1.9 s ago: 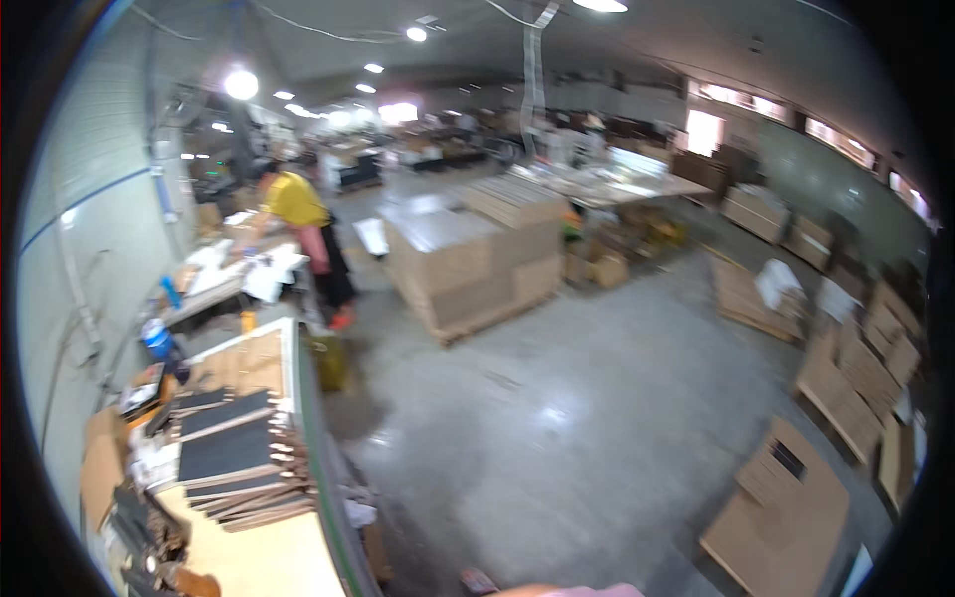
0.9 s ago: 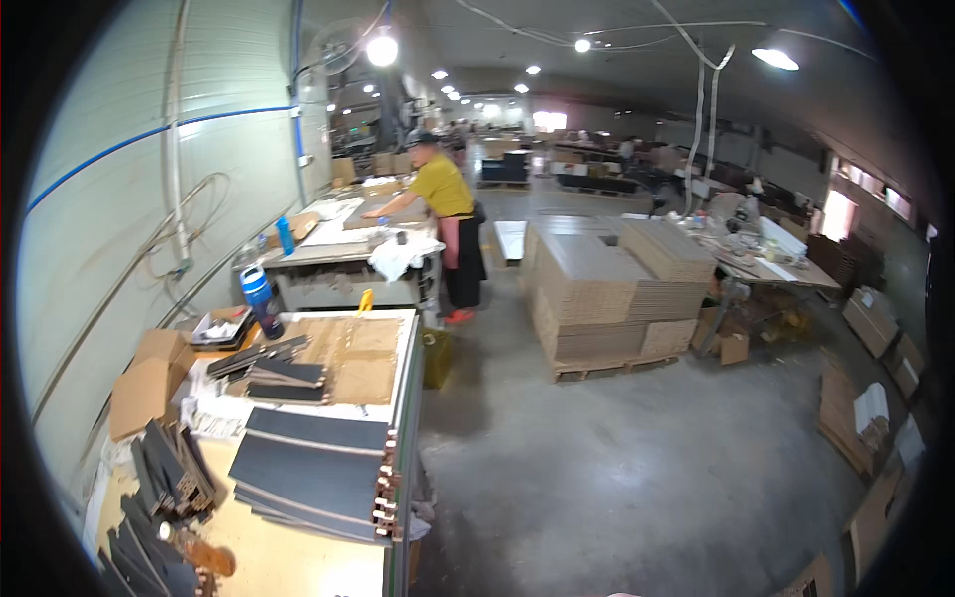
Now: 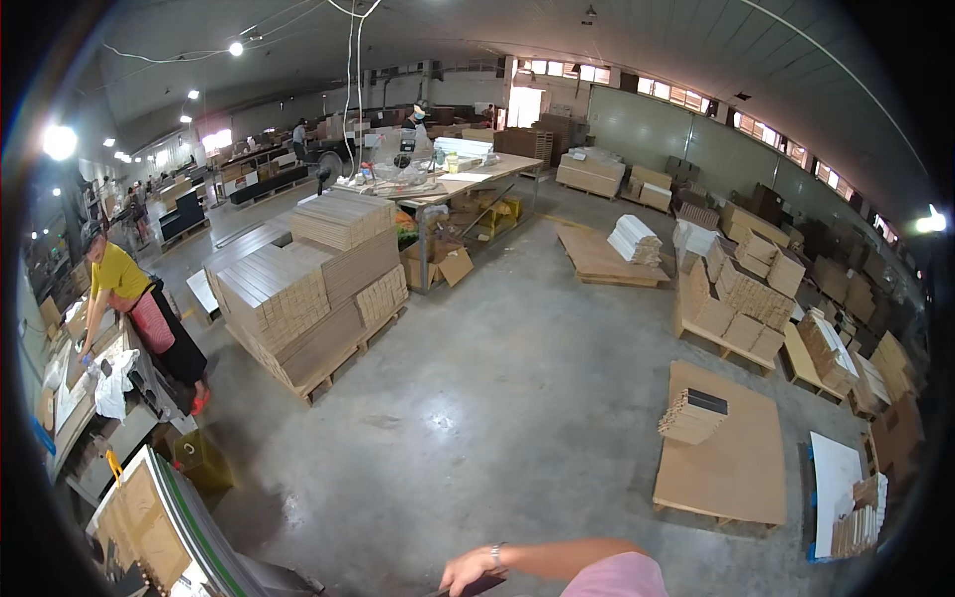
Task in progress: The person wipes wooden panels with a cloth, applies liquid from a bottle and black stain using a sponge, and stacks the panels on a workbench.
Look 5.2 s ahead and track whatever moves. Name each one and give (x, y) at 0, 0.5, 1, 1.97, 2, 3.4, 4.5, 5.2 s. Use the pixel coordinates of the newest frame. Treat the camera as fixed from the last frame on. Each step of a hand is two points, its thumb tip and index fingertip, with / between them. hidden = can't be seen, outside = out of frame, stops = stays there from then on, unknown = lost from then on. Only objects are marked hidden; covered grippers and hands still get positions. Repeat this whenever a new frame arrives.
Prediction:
black wooden panel with dowels: (477, 585) (455, 449) (354, 515) hidden hidden (409, 466) hidden hidden
left hand: outside/(326, 578) (328, 506)/(306, 487) outside/(236, 596) outside outside outside unknown
right hand: outside (454, 458)/(459, 458) (374, 548)/(380, 546) outside outside (408, 478)/(414, 477) unknown

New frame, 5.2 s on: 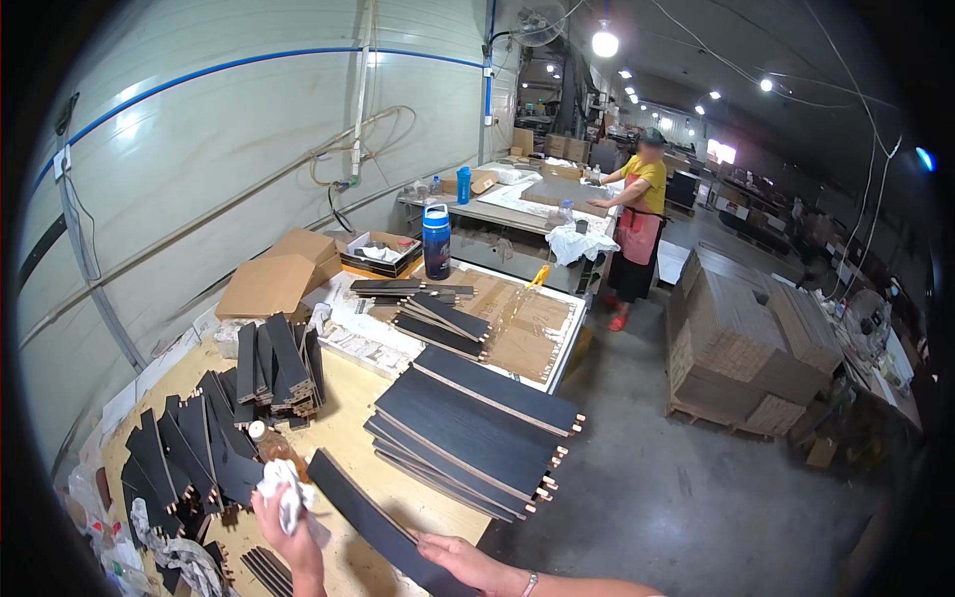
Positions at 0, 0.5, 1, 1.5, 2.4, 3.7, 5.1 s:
black wooden panel with dowels: (380, 530) (398, 556) (398, 564) (370, 536) (709, 475) (688, 293) hidden
white wiping cloth: (286, 496) (330, 483) (318, 493) (374, 548) (773, 485) (696, 290) hidden
left hand: (313, 519)/(300, 494) (353, 513)/(348, 497) (328, 521)/(327, 504) (388, 586)/(384, 558) (768, 510)/(756, 503) (692, 300)/(696, 286) (692, 228)/(688, 234)
right hand: (413, 537)/(398, 533) (408, 533)/(393, 545) (414, 553)/(396, 554) (423, 586)/(400, 571) (731, 546)/(713, 544) (708, 304)/(698, 308) (669, 248)/(664, 250)

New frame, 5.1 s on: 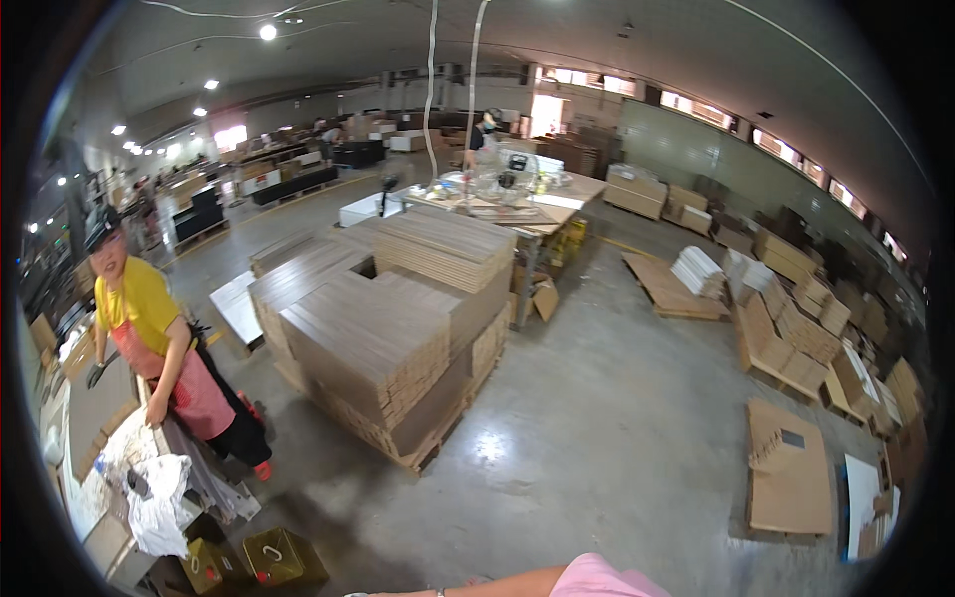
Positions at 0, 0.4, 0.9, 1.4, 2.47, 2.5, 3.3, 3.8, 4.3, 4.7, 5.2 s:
black wooden panel with dowels: hidden hidden hidden hidden outside outside hidden hidden hidden hidden (235, 596)
left hand: outside outside outside outside outside outside (211, 571)/(225, 572) (152, 566)/(163, 565) (160, 578)/(171, 576) (159, 579)/(170, 577) outside
right hand: outside outside outside outside outside outside (504, 466)/(516, 464) (418, 523)/(423, 521) outside outside outside

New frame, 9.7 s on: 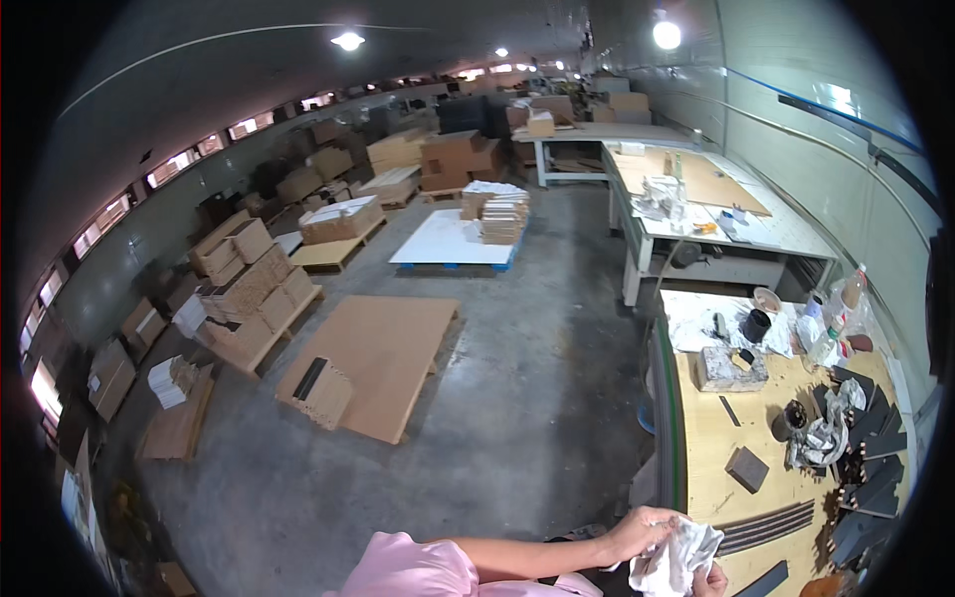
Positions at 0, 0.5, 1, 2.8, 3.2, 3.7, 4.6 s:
white wiping cloth: (676, 557) (742, 490) (761, 521) (765, 568) (761, 571) (768, 566) (788, 511)
plastic bottle of amber liquid: (825, 587) (825, 587) (825, 587) outside outside outside hidden
left hand: (673, 528)/(683, 525) (739, 444)/(750, 454) (784, 498)/(780, 510) (786, 554)/(796, 558) (781, 557)/(793, 561) (781, 553)/(795, 555) (802, 479)/(816, 481)
right hand: (702, 586)/(698, 575) (776, 530)/(785, 523) (770, 558)/(776, 559) outside outside outside outside

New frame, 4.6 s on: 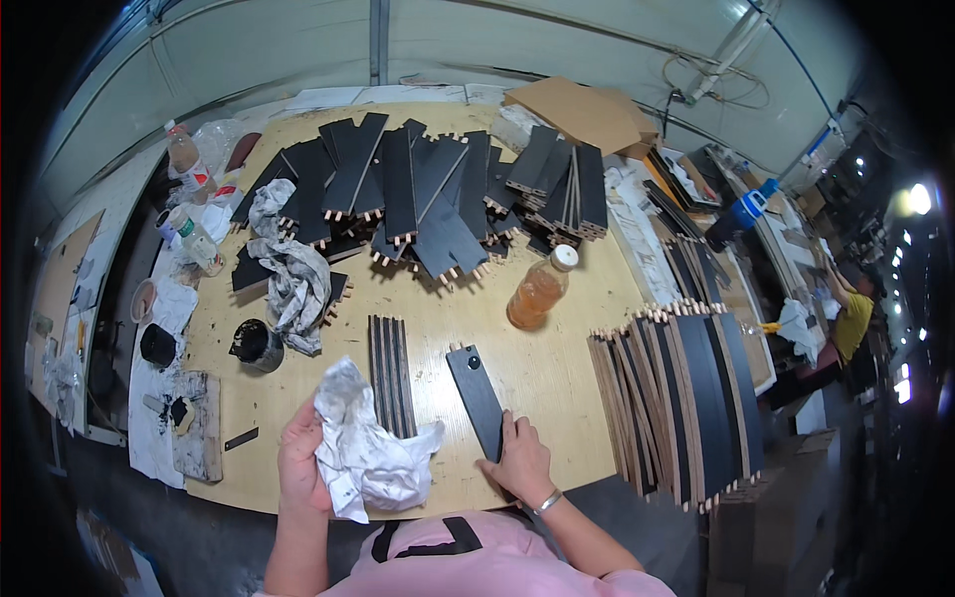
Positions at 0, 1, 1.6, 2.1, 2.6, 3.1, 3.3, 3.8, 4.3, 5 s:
black wooden panel with dowels: (485, 410) (563, 504) (571, 502) (560, 511) (584, 465) (599, 429) (610, 448) (588, 526) (577, 501) (607, 450)
white wiping cloth: (370, 448) (495, 477) (520, 512) (532, 500) (545, 495) (561, 548) (552, 551) (507, 439) (541, 530) (507, 540)
left hand: (326, 424)/(333, 384) (526, 488)/(556, 480) (543, 475)/(570, 470) (550, 437)/(564, 418) (583, 533)/(613, 516) (574, 565)/(612, 564) (552, 561)/(589, 548) (505, 390)/(517, 379) (568, 478)/(571, 464) (465, 477)/(473, 463)
right hand: (483, 460)/(511, 421) (576, 526)/(540, 533) (556, 534)/(534, 536) (568, 511)/(535, 505) (607, 463)/(580, 461) (625, 446)/(592, 448) (627, 454)/(596, 457) (611, 541)/(570, 538) (572, 543)/(579, 512) (525, 547)/(525, 525)

